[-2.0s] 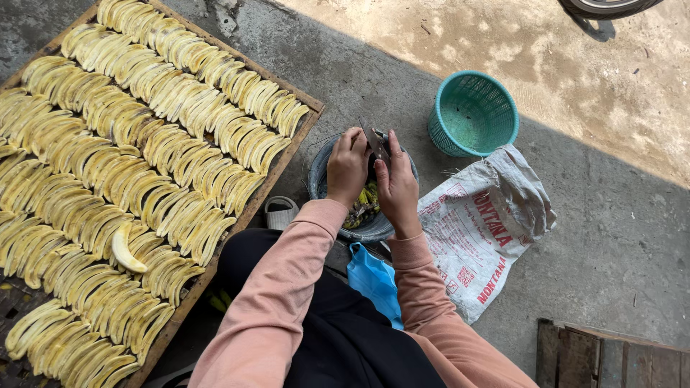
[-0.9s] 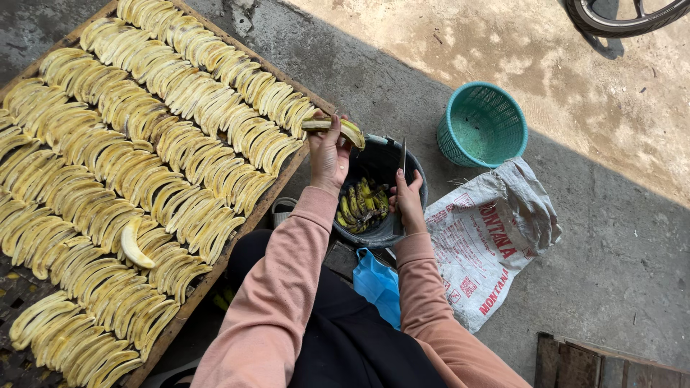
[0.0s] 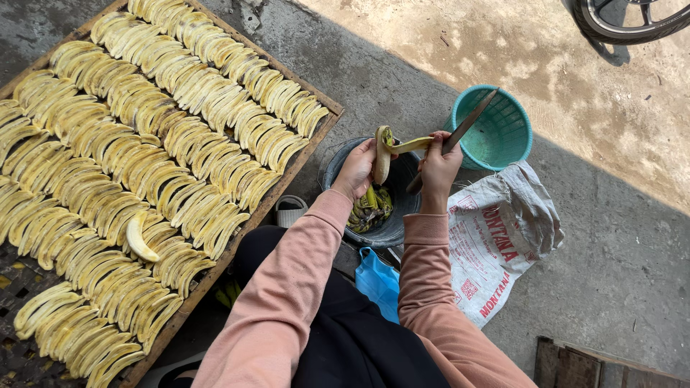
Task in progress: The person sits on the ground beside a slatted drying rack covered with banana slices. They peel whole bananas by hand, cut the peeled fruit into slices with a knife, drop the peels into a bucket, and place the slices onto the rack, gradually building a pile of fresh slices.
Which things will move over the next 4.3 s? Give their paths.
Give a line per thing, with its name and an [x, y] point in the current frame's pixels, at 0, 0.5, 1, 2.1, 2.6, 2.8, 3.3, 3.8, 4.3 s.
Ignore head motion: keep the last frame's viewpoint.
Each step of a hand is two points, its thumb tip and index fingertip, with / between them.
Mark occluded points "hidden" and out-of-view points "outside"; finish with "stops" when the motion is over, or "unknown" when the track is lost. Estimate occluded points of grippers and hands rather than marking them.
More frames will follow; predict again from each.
kitchen knife: [456, 136] [425, 142] [456, 147] [362, 180] [369, 153] [371, 142] [384, 166] [393, 183] [391, 176]
banana: [382, 155] [389, 161] [364, 154] [356, 149] [349, 155] [328, 158] [145, 211] [170, 235] [170, 235]
banana: hidden hidden hidden hidden hidden hidden hidden [380, 186] [371, 164]
left hand: [378, 142]/[391, 142] [387, 144]/[378, 141] [363, 135]/[371, 135] [338, 127]/[352, 124] [335, 127]/[354, 126] [347, 152]/[344, 142] [156, 210]/[142, 223] [206, 141]/[170, 126] [386, 173]/[379, 165]
right hand: [438, 133]/[434, 136] [404, 151]/[400, 152] [437, 151]/[433, 148] [367, 181]/[364, 158] [357, 165]/[359, 136] [369, 157]/[381, 128] [388, 208]/[388, 214] [367, 200]/[375, 192] [369, 188]/[384, 169]

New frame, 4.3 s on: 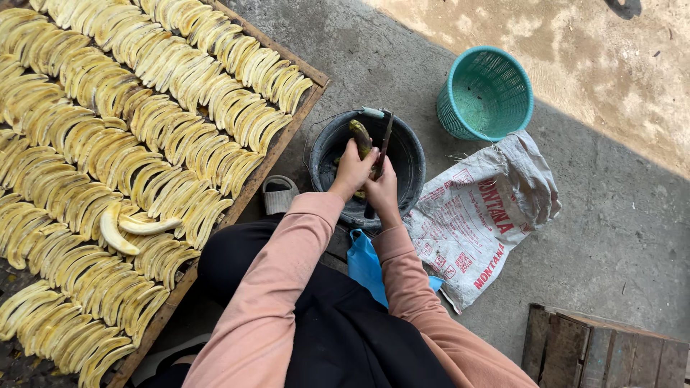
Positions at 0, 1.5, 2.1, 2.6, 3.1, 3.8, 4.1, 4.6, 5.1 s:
kitchen knife: [383, 151] [400, 115] [422, 138] [384, 80] [428, 142] [450, 77] [441, 111] [373, 107] [416, 109]
banana: [361, 138] [356, 114] [320, 99] [368, 103] [314, 112] [367, 118] [374, 105] [336, 126] [330, 121]
left hand: [377, 148]/[370, 139] [362, 112]/[354, 91] [311, 88]/[307, 79] [372, 111]/[366, 97] [287, 109]/[294, 106] [360, 113]/[375, 106] [364, 116]/[370, 100] [338, 96]/[347, 97] [317, 94]/[329, 90]
right hand: [360, 164]/[375, 144] [389, 123]/[396, 113] [400, 132]/[396, 129] [373, 92]/[378, 86] [410, 130]/[407, 127] [429, 94]/[427, 94] [426, 117]/[423, 114] [346, 138]/[347, 126] [403, 137]/[411, 122]

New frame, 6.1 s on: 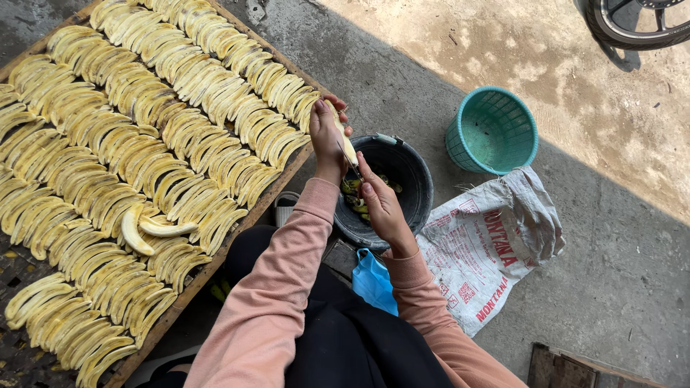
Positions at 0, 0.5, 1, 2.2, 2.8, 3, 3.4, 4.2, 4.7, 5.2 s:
kitchen knife: [351, 164] [373, 140] [391, 121] [387, 170] [422, 174] [427, 147] [412, 133] [419, 133] [421, 126] [408, 138]
banana: [343, 137] [359, 151] [289, 152] [151, 235] stops
banana: hidden hidden hidden [362, 185] [381, 140] [382, 137] [374, 121] [367, 125] [376, 124] [344, 127]
left hand: [317, 100]/[334, 101] [339, 115]/[356, 120] [299, 132]/[299, 127] [301, 120]/[290, 105] [393, 142]/[388, 131] [389, 148]/[395, 130] [395, 149]/[405, 133] [371, 119]/[369, 106] [384, 121]/[374, 120] [351, 112]/[331, 104]
right hand: [363, 185]/[361, 156] [364, 162]/[364, 136] [386, 136]/[408, 114] [365, 180]/[369, 175] [414, 180]/[425, 161] [428, 159]/[437, 135] [417, 156]/[421, 142] [402, 137]/[404, 126] [398, 129]/[397, 126] [384, 151]/[390, 133]

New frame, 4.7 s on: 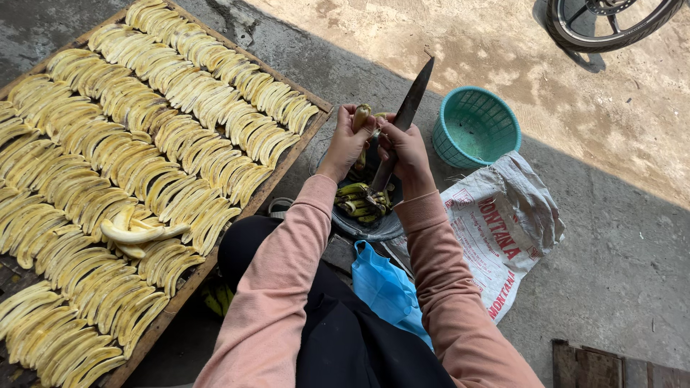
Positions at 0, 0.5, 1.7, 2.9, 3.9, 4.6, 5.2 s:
kitchen knife: [404, 116] [394, 130] [383, 134] [326, 142] [321, 135] [364, 185] [376, 177]
banana: [361, 119] [332, 127] [319, 122] [322, 125] [309, 144] [124, 240] [146, 233]
left hand: [368, 114]/[360, 116] [337, 111]/[317, 107] [296, 95]/[310, 89] [293, 92]/[307, 89] [297, 111]/[317, 115] [124, 251]/[127, 242] [318, 144]/[302, 123]
right hand: [383, 121]/[382, 119] [372, 145]/[377, 129] [367, 152]/[377, 137] [344, 166]/[342, 135] [322, 144]/[328, 106] [365, 202]/[377, 186] [381, 191]/[391, 180]

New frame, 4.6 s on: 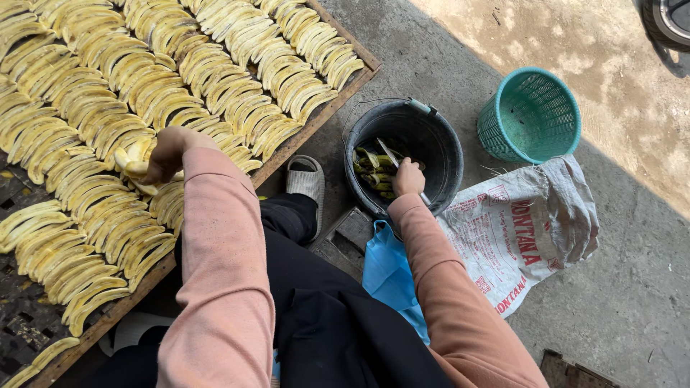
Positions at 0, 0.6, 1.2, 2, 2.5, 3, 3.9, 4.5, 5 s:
kitchen knife: [392, 157] [409, 152] [355, 180] [435, 179] [368, 153] [418, 155] [455, 110] [429, 106] [454, 147]
bunch of bananas: [376, 172] [400, 166] [364, 245] [372, 246] stops
banana: [138, 170] [161, 169] stops
banana: hidden hidden hidden hidden [350, 195] [389, 149] [389, 146] [391, 139] [351, 101]
left hand: [138, 180]/[141, 171] [355, 104]/[343, 76] [377, 224]/[382, 203] [372, 221]/[375, 206] [383, 215]/[395, 208] [392, 133]/[395, 139] [387, 126]/[398, 135] [399, 132]/[398, 124] [334, 89]/[341, 80]
right hand: [389, 175]/[405, 161] [411, 168]/[424, 158] [383, 226]/[393, 230] [408, 186]/[411, 175] [366, 165]/[368, 159] [423, 182]/[438, 147] [459, 114]/[449, 116] [401, 120]/[405, 113] [444, 129]/[443, 126]

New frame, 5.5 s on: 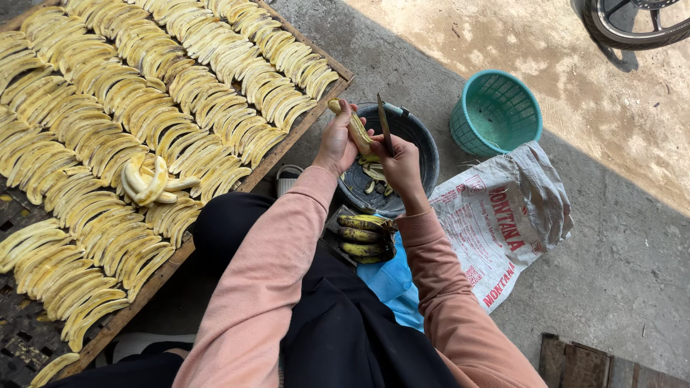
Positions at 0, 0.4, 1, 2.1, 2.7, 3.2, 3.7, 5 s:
kitchen knife: [385, 129] [463, 81] [350, 162] hidden [392, 112] [386, 214] [391, 221] [393, 178]
banana: [355, 129] [367, 144] [331, 125] [349, 133] [237, 142] [138, 150] stops
banana: hidden hidden hidden hidden hidden hidden [373, 224] [374, 152]
left hand: [340, 103]/[354, 109] [373, 129]/[372, 115] [308, 97]/[319, 94] [340, 103]/[349, 95] [232, 121]/[209, 113] [373, 211]/[369, 197] [369, 236]/[370, 217] [371, 127]/[377, 141]
right hand: [371, 143]/[370, 137] [443, 96]/[441, 100] [354, 170]/[353, 140] [359, 142]/[355, 113] [395, 132]/[410, 99] [384, 240]/[405, 225] [377, 234]/[387, 234] [398, 193]/[417, 161]

